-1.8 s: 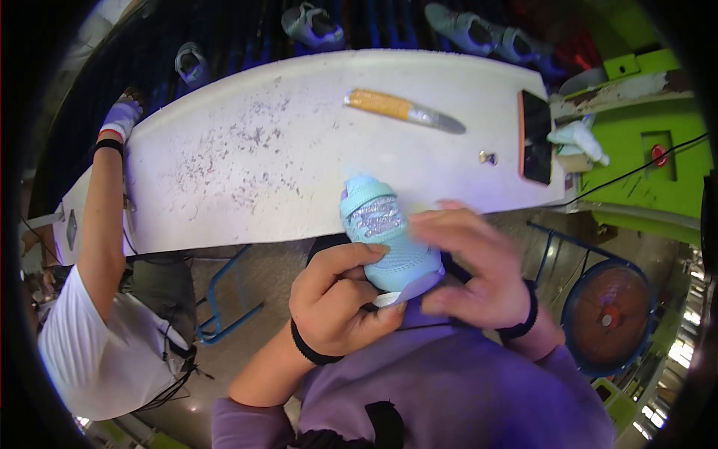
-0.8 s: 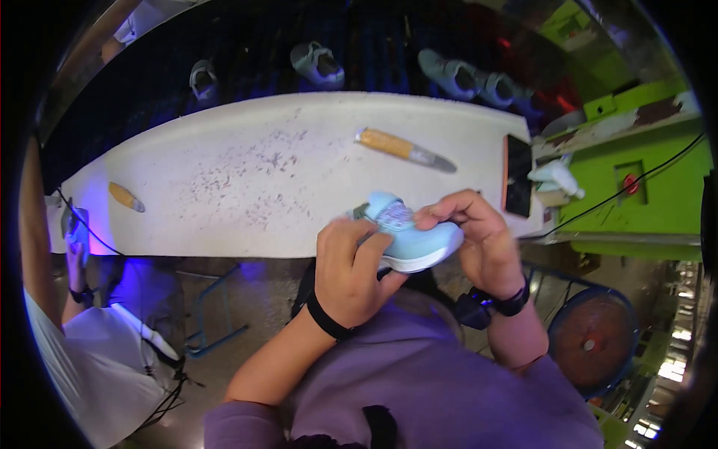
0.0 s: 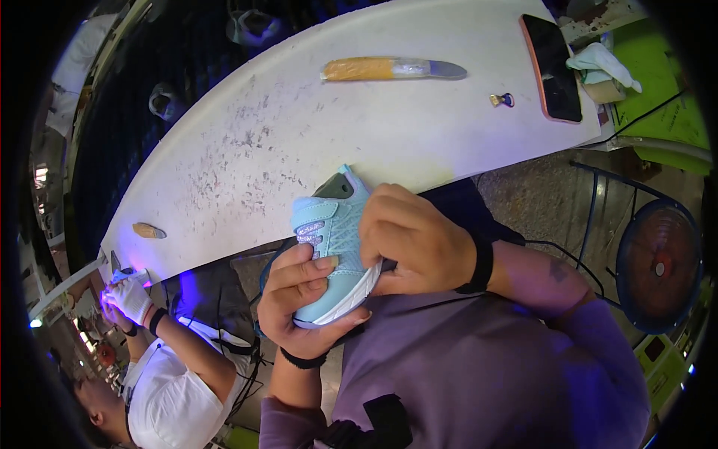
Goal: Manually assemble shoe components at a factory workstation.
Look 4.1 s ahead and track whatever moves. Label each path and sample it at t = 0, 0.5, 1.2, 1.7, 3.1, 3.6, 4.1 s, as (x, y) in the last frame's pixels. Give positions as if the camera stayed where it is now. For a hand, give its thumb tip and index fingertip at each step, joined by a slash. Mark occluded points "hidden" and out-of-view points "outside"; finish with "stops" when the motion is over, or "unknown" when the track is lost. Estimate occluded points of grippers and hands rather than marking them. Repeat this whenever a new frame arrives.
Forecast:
light blue shoe upper: (334, 247) (312, 247) (313, 205) (291, 248) (301, 218) hidden hidden
white and purple sole: (357, 294) (342, 266) (356, 177) (338, 181) (312, 249) hidden hidden
left hand: (373, 317)/(317, 290) (333, 289)/(288, 275) (361, 221)/(308, 182) (335, 261)/(290, 215) (290, 276)/(258, 211) (317, 195)/(279, 169) (315, 196)/(281, 177)
right hand: (364, 284)/(379, 260) (351, 266)/(349, 237) (326, 253)/(273, 168) (326, 230)/(282, 162) (354, 237)/(325, 175) unknown

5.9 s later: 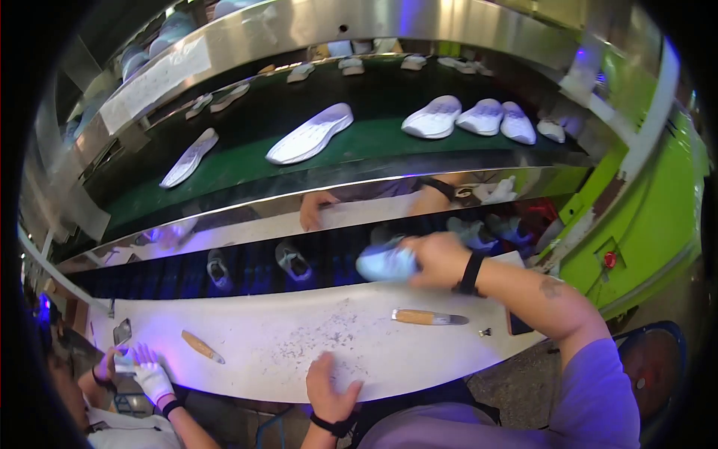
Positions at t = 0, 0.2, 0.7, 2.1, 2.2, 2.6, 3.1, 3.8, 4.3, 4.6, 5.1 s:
light blue shoe upper: (388, 263) (357, 368) (354, 355) (403, 398) (403, 399) (407, 394) (427, 371) (367, 404) (371, 409) (355, 409) (384, 358)
white and purple sole: (480, 117) (480, 117) (468, 205) (417, 426) (417, 426) (421, 420) (441, 389) (381, 422) (385, 430) (368, 424) (416, 357)
left hand: (360, 385)/(329, 358) (381, 397)/(369, 373) (349, 386)/(354, 368) (413, 435)/(394, 428) (413, 436)/(393, 430) (420, 425)/(398, 425) (427, 398)/(414, 393) (386, 437)/(358, 415) outside/(355, 428) (360, 437)/(329, 425) (400, 385)/(364, 343)
right hand: (414, 282)/(403, 258) (424, 208)/(425, 165) (473, 250)/(492, 250) (422, 432)/(433, 415) (421, 431)/(433, 415) (431, 416)/(425, 389) (461, 367)/(452, 372) (389, 428)/(394, 403) (384, 426)/(393, 416) (372, 425)/(377, 410) (423, 343)/(396, 324)

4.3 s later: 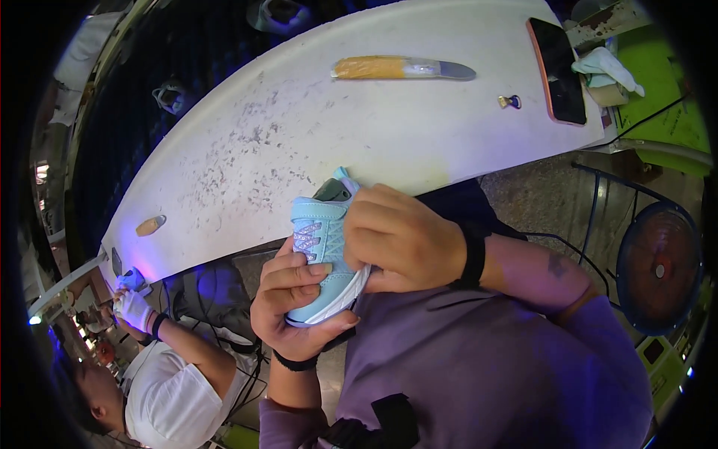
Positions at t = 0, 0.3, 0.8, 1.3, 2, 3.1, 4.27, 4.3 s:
light blue shoe upper: (325, 253) (313, 249) (309, 152) (286, 222) (336, 149) (302, 157) (368, 180) (368, 180)
white and purple sole: (346, 299) (334, 276) (377, 134) (327, 174) (387, 152) (330, 208) (389, 201) (389, 201)
yellow-handled knife: (402, 68) (402, 68) (402, 68) (402, 68) (402, 68) (402, 68) (362, 108) (368, 105)
left hand: (365, 327)/(307, 292) (331, 293)/(286, 281) (370, 198)/(280, 130) (337, 235)/(300, 193) (374, 183)/(311, 135) (359, 253)/(278, 164) (392, 216)/(346, 148) (394, 216)/(346, 145)
right hand: (357, 276)/(365, 262) (347, 269)/(343, 248) (351, 80)/(308, 68) (316, 233)/(292, 203) (322, 116)/(278, 100) (356, 254)/(311, 176) (331, 65)/(346, 133) (346, 57)/(347, 123)

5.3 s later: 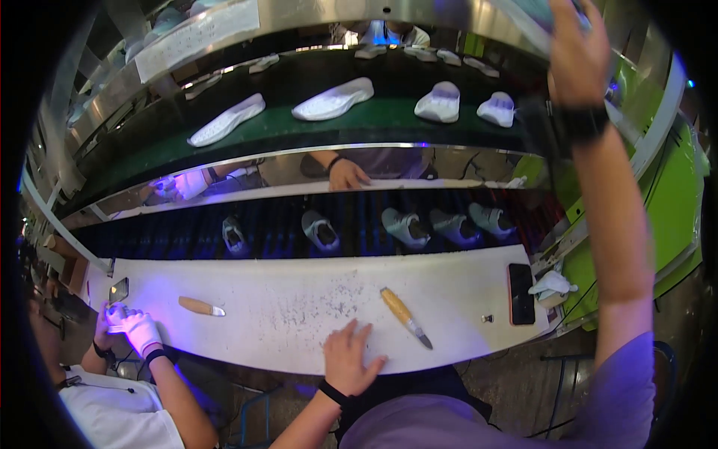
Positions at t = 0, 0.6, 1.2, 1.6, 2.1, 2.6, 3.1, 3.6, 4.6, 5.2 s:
yellow-handled knife: (405, 317) (433, 294) (444, 303) stops
light blue shoe upper: (454, 228) (440, 219) (397, 282) (387, 326) (371, 335) (418, 347) (419, 355) (416, 369) (450, 344) (391, 367)
white and purple sole: (496, 109) (496, 109) (496, 109) (491, 106) (466, 333) (445, 367) (434, 381) (433, 395) (461, 355) (406, 381)
left hand: (382, 360)/(367, 327) (448, 337)/(453, 313) (380, 365)/(350, 312) (384, 374)/(388, 341) (388, 348)/(368, 325) (430, 361)/(415, 336) (428, 395)/(412, 385) (428, 408)/(406, 400) (444, 372)/(434, 361) (410, 396)/(382, 373)
right hand: outside (444, 237)/(449, 223) (434, 267)/(414, 232) (475, 127)/(478, 116) (464, 325)/(475, 294) (450, 356)/(442, 365) (434, 391)/(447, 372) (433, 403)/(449, 387) (471, 346)/(469, 342) (412, 397)/(420, 366)

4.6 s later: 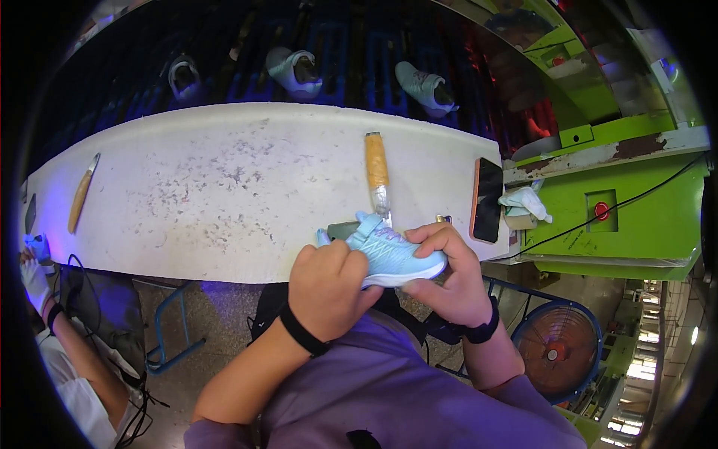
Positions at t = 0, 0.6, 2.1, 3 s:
light blue shoe upper: (384, 249) (292, 288) (265, 266) (332, 235)
white and purple sole: (402, 277) (310, 326) (303, 260) (360, 225)
left hand: (372, 290)/(358, 275) (318, 343)/(273, 301) (293, 289)/(268, 241) (352, 272)/(301, 212)
right hand: (419, 268)/(416, 258) (320, 346)/(336, 293) (287, 304)/(256, 247) (346, 185)/(306, 172)

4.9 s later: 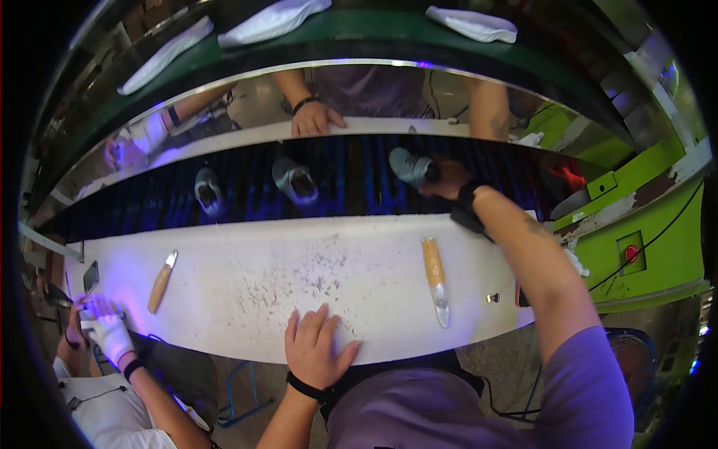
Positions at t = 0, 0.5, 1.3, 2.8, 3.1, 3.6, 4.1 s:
light blue shoe upper: (413, 168) (344, 334) (332, 334) (419, 378) (418, 376) (425, 363) (446, 341)
white and purple sole: (471, 24) (471, 24) (425, 38) (430, 411) (430, 411) (443, 396) (454, 355)
left hand: (354, 342)/(334, 321) (362, 364)/(348, 327) (333, 358)/(333, 346) (418, 420)/(396, 412) (419, 421)/(398, 415) (442, 392)/(422, 397) (436, 365)/(423, 361)
right hand: (421, 192)/(426, 175) (366, 122)/(371, 63) (507, 44)/(485, 51) (428, 423)/(446, 398) (429, 420)/(450, 399) (457, 378)/(435, 381) (480, 346)/(475, 340)

